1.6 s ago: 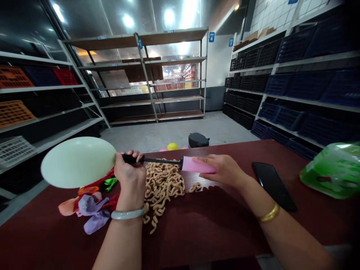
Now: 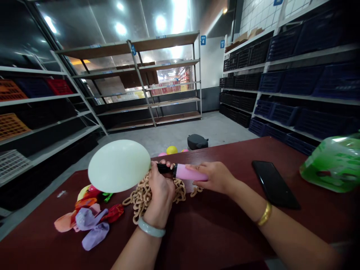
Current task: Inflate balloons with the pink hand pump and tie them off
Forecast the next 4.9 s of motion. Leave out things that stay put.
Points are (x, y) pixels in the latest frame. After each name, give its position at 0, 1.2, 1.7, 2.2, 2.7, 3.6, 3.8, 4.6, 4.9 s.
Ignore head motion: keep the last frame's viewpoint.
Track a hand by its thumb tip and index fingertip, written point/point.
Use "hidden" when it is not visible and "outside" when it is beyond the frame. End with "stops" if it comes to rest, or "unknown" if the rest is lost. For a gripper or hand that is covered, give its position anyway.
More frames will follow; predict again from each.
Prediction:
pale green balloon: (119, 166) (125, 163) (85, 169) (99, 169) (121, 163) (105, 167) (119, 160) (105, 163) (115, 162)
pink hand pump: (184, 172) (185, 171) (188, 170) (191, 168) (185, 173) stops
left hand: (157, 160)/(158, 164) (159, 160)/(161, 163) (131, 159)/(132, 161) (140, 158)/(143, 161) (154, 159)/(156, 163) (154, 158)/(156, 162) (152, 160)/(153, 163) (151, 158)/(153, 162) (154, 158)/(156, 162)
right hand: (195, 183)/(187, 165) (197, 182)/(188, 165) (200, 181)/(191, 163) (203, 177)/(194, 161) (197, 184)/(189, 165) (194, 183)/(186, 164) (195, 185)/(187, 165) (197, 181)/(189, 164) (196, 182)/(188, 165)

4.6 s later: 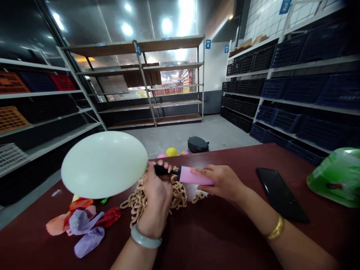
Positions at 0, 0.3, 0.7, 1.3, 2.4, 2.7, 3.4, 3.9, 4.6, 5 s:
pale green balloon: (105, 164) (115, 163) (54, 185) (108, 173) (105, 175) (110, 168) (86, 179) (110, 167) (102, 169) (115, 165)
left hand: (153, 160)/(155, 165) (156, 161)/(158, 165) (118, 158)/(122, 163) (158, 162)/(161, 167) (158, 164)/(161, 166) (150, 163)/(153, 165) (143, 162)/(148, 165) (149, 163)/(152, 165) (153, 161)/(156, 165) (161, 163)/(161, 167)

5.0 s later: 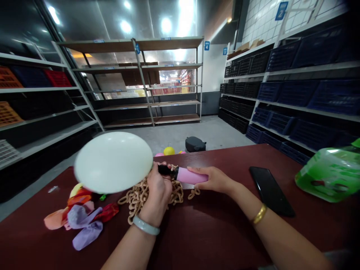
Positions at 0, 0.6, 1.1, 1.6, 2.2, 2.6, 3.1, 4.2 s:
pale green balloon: (114, 162) (63, 175) (97, 170) (55, 175) (96, 172) (94, 168) (59, 178) (103, 168)
pink hand pump: (186, 175) (194, 171) (183, 175) (190, 173) (186, 175) (185, 176) (194, 173) (198, 177)
left hand: (159, 161)/(159, 164) (131, 156)/(136, 159) (154, 158)/(157, 162) (117, 156)/(123, 159) (158, 159)/(160, 164) (149, 157)/(154, 162) (125, 156)/(132, 160) (152, 158)/(157, 162)
right hand: (196, 189)/(189, 167) (206, 184)/(197, 163) (194, 189)/(187, 166) (204, 187)/(195, 165) (197, 188)/(188, 165) (197, 188)/(185, 166) (206, 183)/(194, 164) (201, 186)/(191, 169)

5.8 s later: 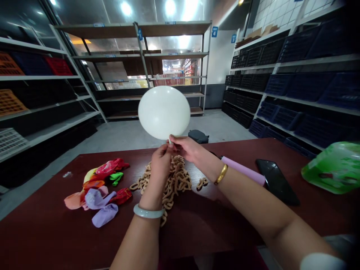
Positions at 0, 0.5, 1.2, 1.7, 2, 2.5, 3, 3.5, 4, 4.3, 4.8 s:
pale green balloon: (164, 113) (138, 110) (137, 121) (174, 126) (179, 126) (173, 131) (192, 125) (185, 114) (201, 112) (170, 126) (182, 125)
beige balloon tie: hidden hidden (176, 136) (181, 153) (178, 150) (173, 142) (166, 133) (189, 151) (207, 164) (187, 150) (193, 161)
left hand: (174, 144)/(174, 149) (147, 145)/(146, 146) (155, 141)/(156, 145) (180, 146)/(179, 149) (180, 149)/(178, 151) (179, 149)/(178, 151) (190, 151)/(185, 155) (195, 142)/(190, 149) (189, 144)/(186, 147) (187, 145)/(186, 150) (194, 150)/(194, 150)
right hand: (168, 136)/(166, 141) (168, 159)/(166, 157) (180, 122)/(183, 130) (181, 151)/(185, 156) (181, 154)/(181, 155) (182, 155)/(179, 155) (181, 143)/(173, 131) (191, 147)/(187, 150) (195, 147)/(194, 152) (191, 155)/(191, 157) (195, 152)/(193, 154)

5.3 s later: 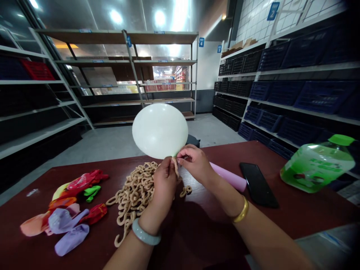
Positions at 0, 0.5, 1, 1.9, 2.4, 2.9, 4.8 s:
pale green balloon: (160, 131) (160, 127) (161, 125) (160, 132) (172, 128) (170, 123) (158, 127)
beige balloon tie: (176, 167) (178, 167) (177, 172) (176, 170) (175, 171) hidden (161, 142)
left hand: (175, 162)/(179, 164) (176, 162)/(179, 165) (176, 161)/(178, 164) (176, 164)/(178, 169) (172, 161)/(176, 163) (175, 163)/(174, 173) (152, 157)/(154, 155)
right hand: (178, 159)/(178, 159) (181, 157)/(179, 160) (179, 160)/(178, 162) (174, 163)/(176, 161) (176, 160)/(177, 161) (181, 155)/(180, 158) (157, 140)/(161, 143)

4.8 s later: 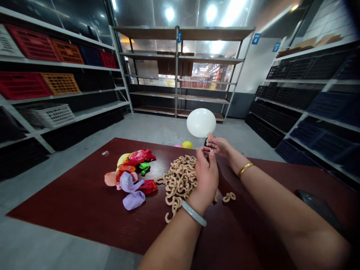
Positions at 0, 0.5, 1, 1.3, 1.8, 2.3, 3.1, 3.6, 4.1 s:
pale green balloon: (201, 123) (180, 143) (180, 143) (180, 143) hidden hidden hidden hidden hidden
pink hand pump: (280, 194) (280, 194) (280, 194) (280, 194) (280, 194) (255, 178) (245, 180) (253, 178) (249, 180)
red balloon: (148, 187) (163, 171) (177, 156) (216, 147) (237, 168) (189, 151) (189, 154) (199, 155) (200, 157)
left hand: (211, 152)/(210, 150) (215, 158)/(215, 149) (206, 151)/(202, 143) (221, 156)/(205, 139) (248, 170)/(246, 180) (195, 149)/(198, 147) (204, 149)/(209, 150) (222, 154)/(220, 156) (224, 155)/(223, 157)

